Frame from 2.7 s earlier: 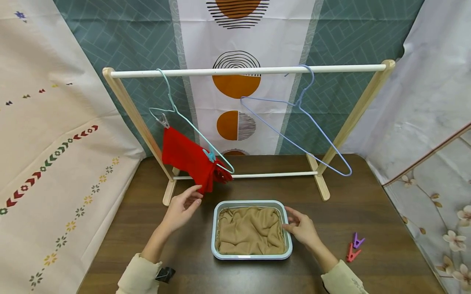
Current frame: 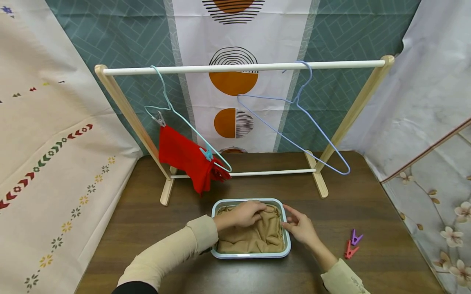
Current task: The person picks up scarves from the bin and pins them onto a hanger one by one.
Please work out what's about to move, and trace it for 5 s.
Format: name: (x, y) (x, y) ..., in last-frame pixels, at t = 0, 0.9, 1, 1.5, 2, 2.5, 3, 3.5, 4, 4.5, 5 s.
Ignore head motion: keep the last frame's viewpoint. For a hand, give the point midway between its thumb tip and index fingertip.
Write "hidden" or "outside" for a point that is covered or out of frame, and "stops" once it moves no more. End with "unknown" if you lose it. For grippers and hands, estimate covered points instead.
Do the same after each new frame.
tan fringed scarf: (252, 231) (253, 226) (254, 225) (257, 218) (256, 211) (257, 203) (258, 199) (257, 198) (256, 198) (254, 198) (252, 200)
left hand: (261, 216) (248, 202) (248, 201) (245, 191) (241, 184) (237, 172) (237, 167) (236, 164) (235, 166) stops
right hand: (280, 215) (283, 216) (285, 216) (287, 222) (284, 218) (284, 217) (284, 217) (283, 217) (294, 212) (333, 191) (346, 164)

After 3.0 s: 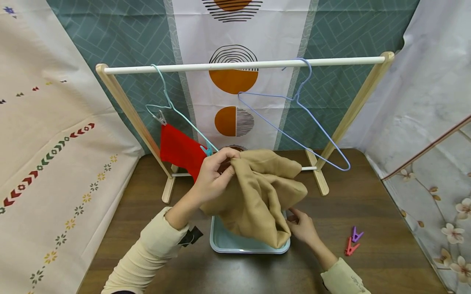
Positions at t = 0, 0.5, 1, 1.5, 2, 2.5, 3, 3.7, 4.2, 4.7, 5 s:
tan fringed scarf: (257, 196) (256, 194) (255, 194) (253, 194) (252, 196) (250, 196) (250, 196) (250, 191) (247, 197) (248, 196) (248, 204)
lavender-blue wire hanger: (296, 113) (296, 113) (296, 113) (296, 113) (296, 113) (295, 115) (295, 115) (308, 118) (319, 113) (311, 131) (307, 142)
left hand: (237, 164) (235, 162) (235, 163) (233, 164) (234, 165) (234, 165) (234, 165) (238, 161) (241, 162) (242, 161) (247, 164)
right hand: (284, 214) (284, 214) (294, 209) (333, 189) (346, 161) (327, 148) (320, 146) (332, 149) (344, 147) (346, 163) (342, 175)

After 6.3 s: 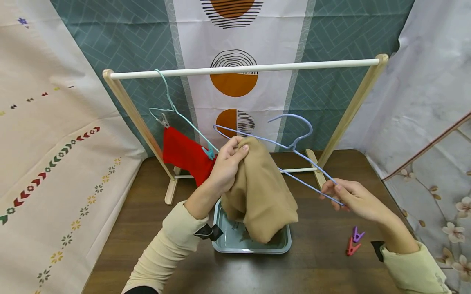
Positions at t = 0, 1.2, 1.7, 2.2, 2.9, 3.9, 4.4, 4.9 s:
tan fringed scarf: (259, 191) (267, 181) (268, 188) (270, 174) (271, 174) (271, 171) (262, 162) (277, 164)
lavender-blue wire hanger: (291, 159) (283, 162) (289, 161) (297, 145) (292, 140) (297, 122) (290, 113) (298, 106)
left hand: (247, 146) (262, 132) (252, 142) (232, 152) (272, 150) (266, 158) (308, 158) unknown
right hand: (327, 189) (333, 201) (339, 199) (351, 186) (345, 182) (355, 167) (347, 161) (357, 155)

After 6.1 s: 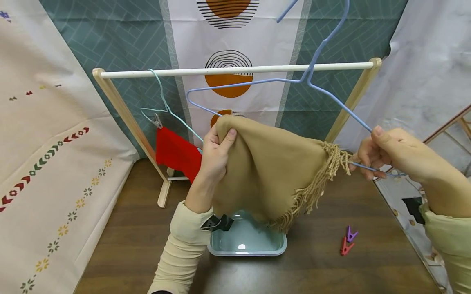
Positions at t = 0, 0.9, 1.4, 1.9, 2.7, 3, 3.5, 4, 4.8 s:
tan fringed scarf: (271, 168) (275, 163) (266, 163) (266, 168) (276, 174) (275, 174) (277, 171) (285, 172) (284, 186)
lavender-blue wire hanger: (302, 100) (309, 96) (306, 98) (298, 103) (297, 100) (299, 98) (305, 89) (318, 95) (314, 116)
left hand: (233, 128) (268, 152) (325, 155) (334, 161) (239, 138) (224, 137) (230, 137) (196, 120) (204, 107)
right hand: (372, 150) (383, 145) (376, 148) (368, 152) (370, 144) (371, 143) (383, 135) (396, 140) (390, 156)

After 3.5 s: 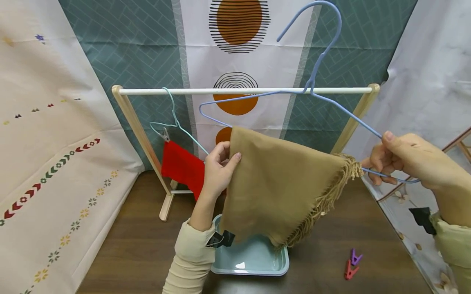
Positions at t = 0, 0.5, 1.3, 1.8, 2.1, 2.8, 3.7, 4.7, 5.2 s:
tan fringed scarf: (282, 185) (289, 187) (288, 200) (283, 203) (281, 206) (280, 212) (274, 204) stops
lavender-blue wire hanger: (308, 109) (321, 115) (317, 135) (308, 141) (303, 146) (301, 150) (291, 132) stops
left hand: (237, 151) (207, 134) (214, 123) (223, 144) (221, 151) (219, 156) (208, 149) stops
right hand: (382, 155) (394, 159) (389, 174) (377, 176) (371, 179) (361, 173) (362, 213) (359, 253) (359, 255)

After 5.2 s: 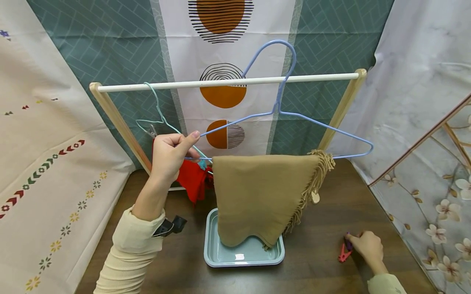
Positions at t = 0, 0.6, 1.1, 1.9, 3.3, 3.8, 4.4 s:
purple clothespin: (348, 243) (347, 227) (342, 214) (340, 199) (312, 180) (275, 165) (241, 155)
right hand: (350, 240) (346, 223) (340, 210) (340, 199) (317, 170) (277, 158) (243, 148)

